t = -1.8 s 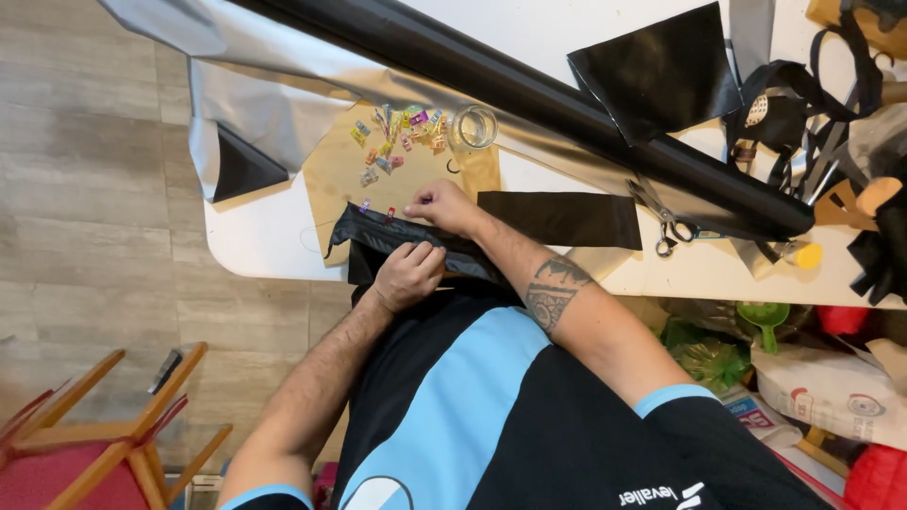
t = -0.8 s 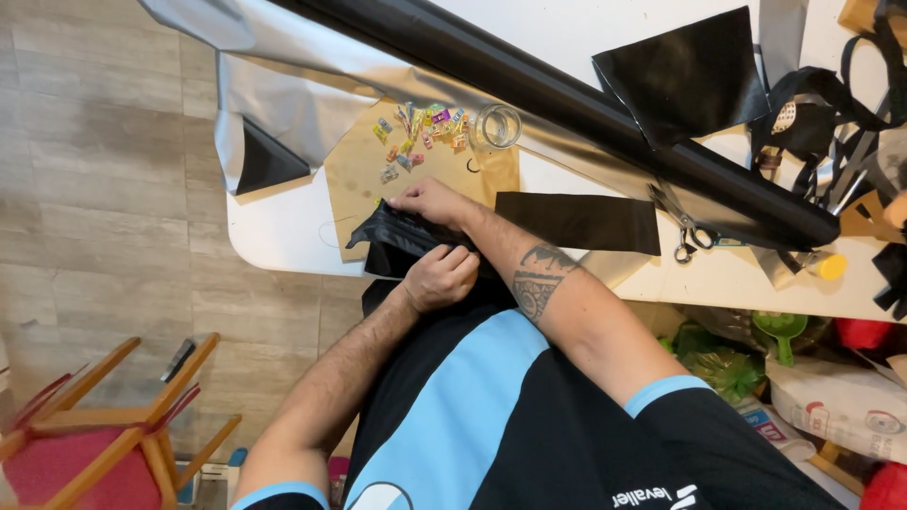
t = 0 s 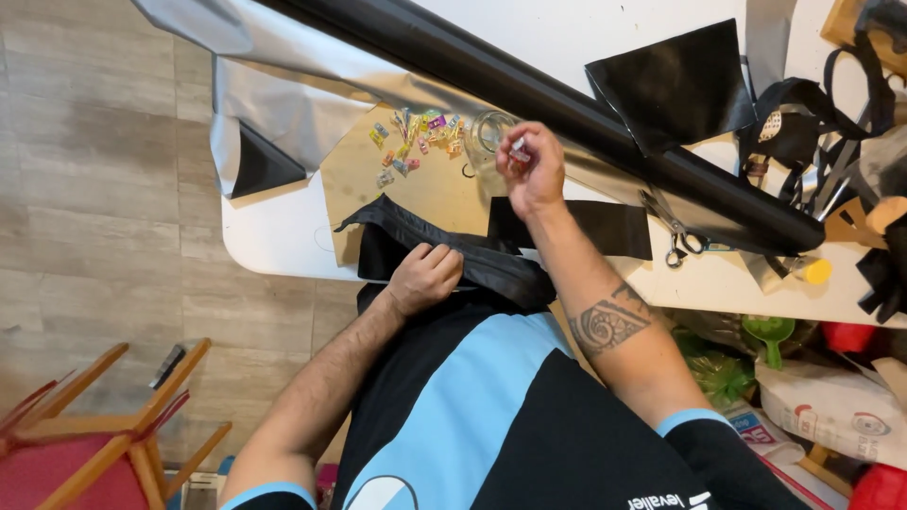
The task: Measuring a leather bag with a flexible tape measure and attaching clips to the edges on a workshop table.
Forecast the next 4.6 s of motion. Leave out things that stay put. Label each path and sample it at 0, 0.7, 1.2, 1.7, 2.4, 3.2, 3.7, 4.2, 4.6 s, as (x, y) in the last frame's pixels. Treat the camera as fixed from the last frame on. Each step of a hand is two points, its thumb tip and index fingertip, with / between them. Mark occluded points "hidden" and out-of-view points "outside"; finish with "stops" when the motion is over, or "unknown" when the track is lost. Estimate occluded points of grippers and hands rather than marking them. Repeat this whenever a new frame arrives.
black zippered gusset strip: (459, 254) (447, 227) (442, 197) (477, 235) (500, 237) (481, 213) (533, 221) (543, 51) (540, 42)
black leather pouch with tan label: (383, 256) (443, 257) (435, 250) (449, 266) (460, 263) (470, 212) (470, 212) (470, 212) (466, 223)
left hand: (463, 262)/(458, 265) (408, 227)/(386, 200) (370, 223)/(381, 198) (409, 243)/(393, 190) (431, 254)/(413, 185) (424, 228)/(430, 225) (513, 233)/(528, 239) (404, 50)/(387, 21) (406, 226)/(388, 199)
right hand: (526, 133)/(514, 135) (508, 106)/(484, 109) (464, 193)/(459, 189) (431, 211)/(425, 202) (428, 217)/(425, 214) (514, 190)/(507, 176) (600, 233)/(595, 221) (695, 115)/(728, 89) (514, 257)/(526, 245)

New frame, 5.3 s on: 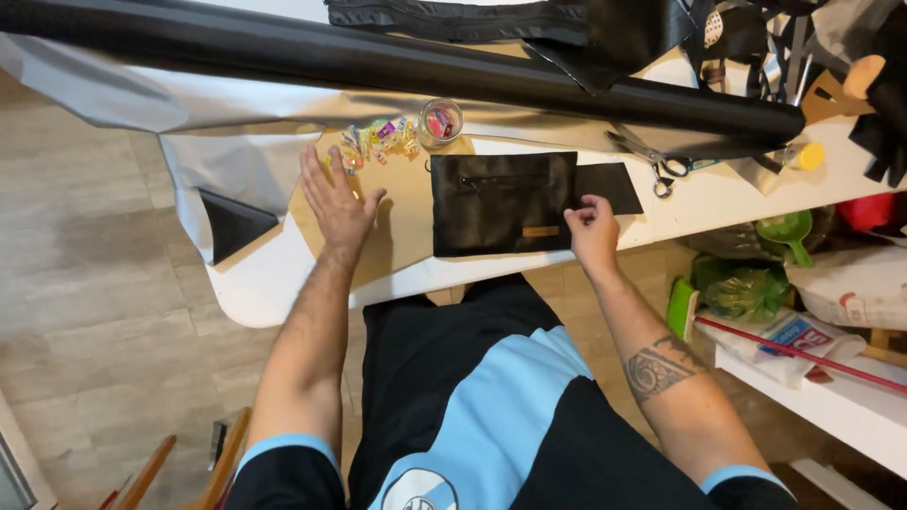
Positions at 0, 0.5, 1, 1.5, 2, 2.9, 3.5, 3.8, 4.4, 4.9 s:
bunch of colorful sewing clips: (376, 142) (364, 148) (370, 152) (367, 145) (377, 163) (367, 160) (368, 162) (356, 165) (423, 94) (430, 102)
left hand: (384, 189)/(336, 146) (423, 160)/(416, 137) (413, 163)/(409, 164) (400, 134)/(389, 150) (449, 70)/(460, 99) (393, 178)/(382, 154) (390, 164)/(384, 161) (341, 134)/(341, 139) (421, 77)/(434, 82) (431, 79)/(450, 75)
right hand: (568, 212)/(584, 200) (561, 282)/(566, 272) (568, 264)/(570, 253) (580, 273)/(580, 261) (576, 267)/(577, 258) (574, 278)/(574, 269) (559, 284)/(560, 274) (558, 287)/(559, 278) (572, 285)/(574, 279) (588, 287)/(589, 283)

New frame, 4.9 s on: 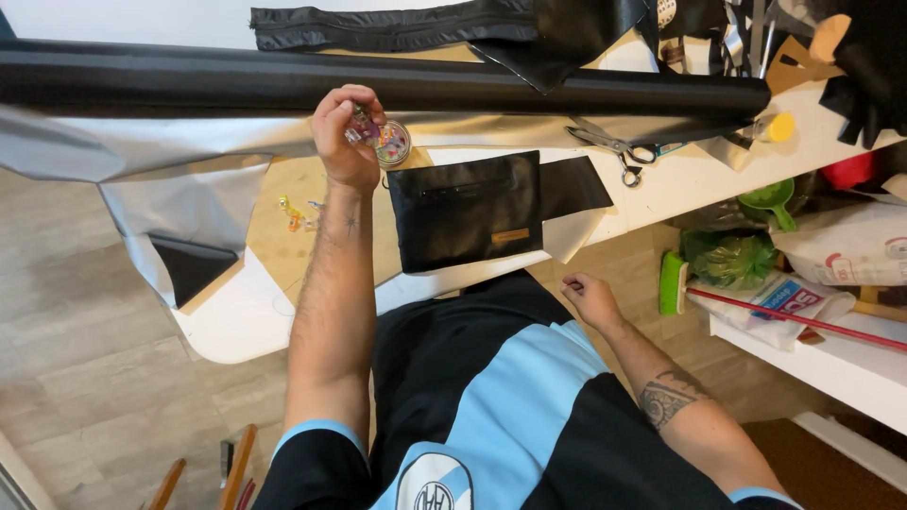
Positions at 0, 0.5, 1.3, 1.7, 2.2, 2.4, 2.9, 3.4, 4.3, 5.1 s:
small glass jar: (391, 143) (391, 143) (391, 143) (391, 143) (391, 143) (391, 143) (391, 143) (391, 143) (389, 148) outside
bunch of colorful sewing clips: (363, 126) (391, 147) (391, 147) (391, 147) (391, 147) (391, 147) (391, 147) (391, 147) (389, 148) outside
left hand: (352, 110)/(372, 102) (377, 114)/(384, 80) (349, 205)/(297, 179) (355, 190)/(342, 199) (281, 163)/(290, 183) (427, 239)/(428, 243) (378, 222)/(379, 218) (354, 190)/(351, 183) (412, 175)/(366, 122) outside
right hand: (562, 286)/(564, 280) (556, 284)/(557, 275) (546, 286)/(547, 277) (550, 280)/(551, 271) (520, 273)/(519, 262) (465, 249)/(438, 264) (434, 273)/(423, 294) (437, 94)/(417, 112) (456, 81)/(416, 96) (586, 299)/(577, 303)

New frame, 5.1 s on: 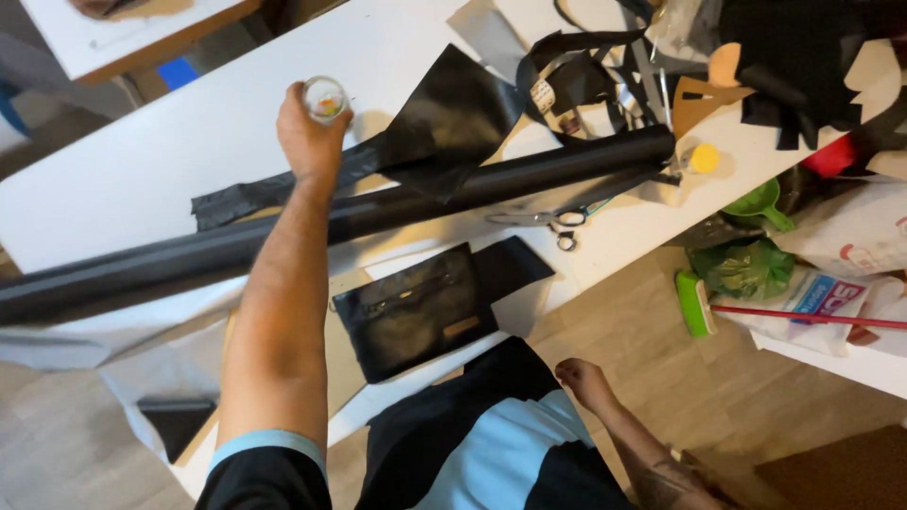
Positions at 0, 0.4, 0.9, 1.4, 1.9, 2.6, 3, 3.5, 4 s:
black leather pouch with tan label: (414, 312) (414, 312) (415, 313) (437, 321) (482, 104) (515, 91) stops
left hand: (349, 113)/(305, 85) (364, 116)/(299, 89) (372, 332)/(333, 326) (385, 341)/(371, 339) (414, 136)/(370, 118) (610, 303)/(609, 285) (634, 322)/(636, 307) (653, 330)/(646, 326) (656, 273)/(646, 268)
right hand: (560, 369)/(555, 373) (615, 313)/(614, 311) (476, 305)/(482, 286) (503, 304)/(510, 294) (623, 85)/(641, 63) (743, 332)/(733, 328) (791, 345)/(783, 340) (891, 313)/(881, 308) (878, 256)/(865, 252)

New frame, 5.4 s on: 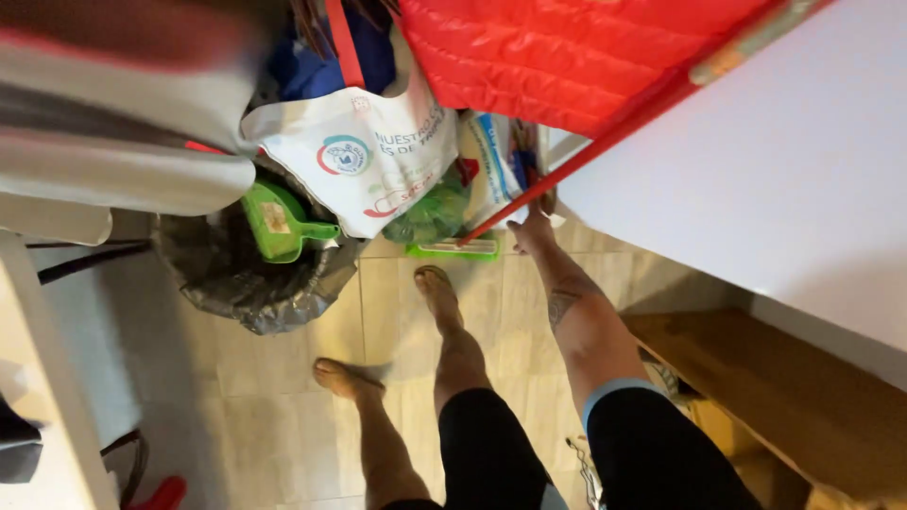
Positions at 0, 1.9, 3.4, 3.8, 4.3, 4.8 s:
white printed plastic bag of patterns: (499, 167) hidden outside outside outside outside
left hand: (330, 362)/(314, 372) outside outside outside outside outside

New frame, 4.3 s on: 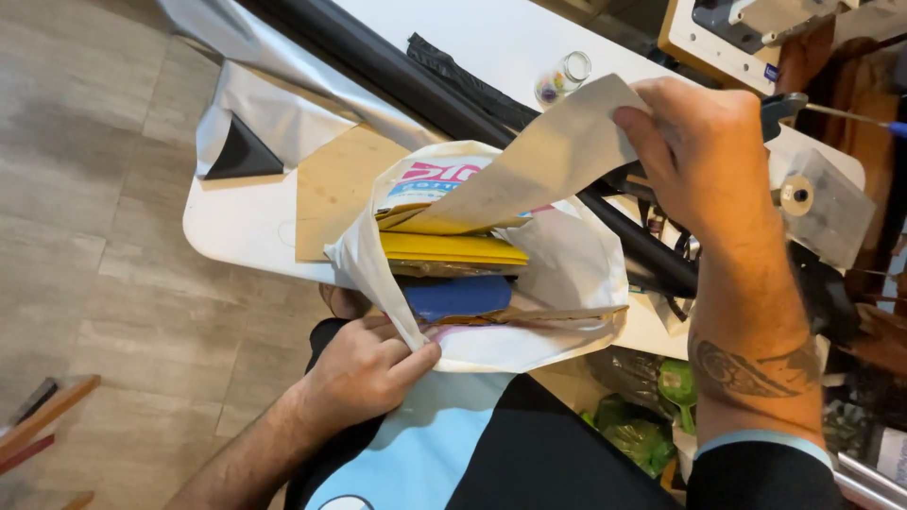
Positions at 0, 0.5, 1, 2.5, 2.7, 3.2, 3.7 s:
black zippered gusset strip: (475, 85) (475, 85) (475, 85) (461, 68) (441, 123) (442, 136) (534, 106)
white printed plastic bag of patterns: (475, 258) (489, 284) stops
long tan paper pattern strip: (531, 163) (671, 164) (667, 24) (408, 124) (385, 70) (380, 69) (395, 120)
left hand: (427, 344)/(432, 348) (394, 378)/(421, 342) outside (329, 91)/(315, 67) (308, 78)/(325, 71) (343, 101)/(329, 76) (328, 103)/(319, 83)
right hand: (627, 106)/(630, 106) outside/(874, 103) (835, 77)/(841, 73) (515, 91)/(513, 82) (501, 128)/(503, 129) (495, 142)/(499, 144) (570, 134)/(580, 132)

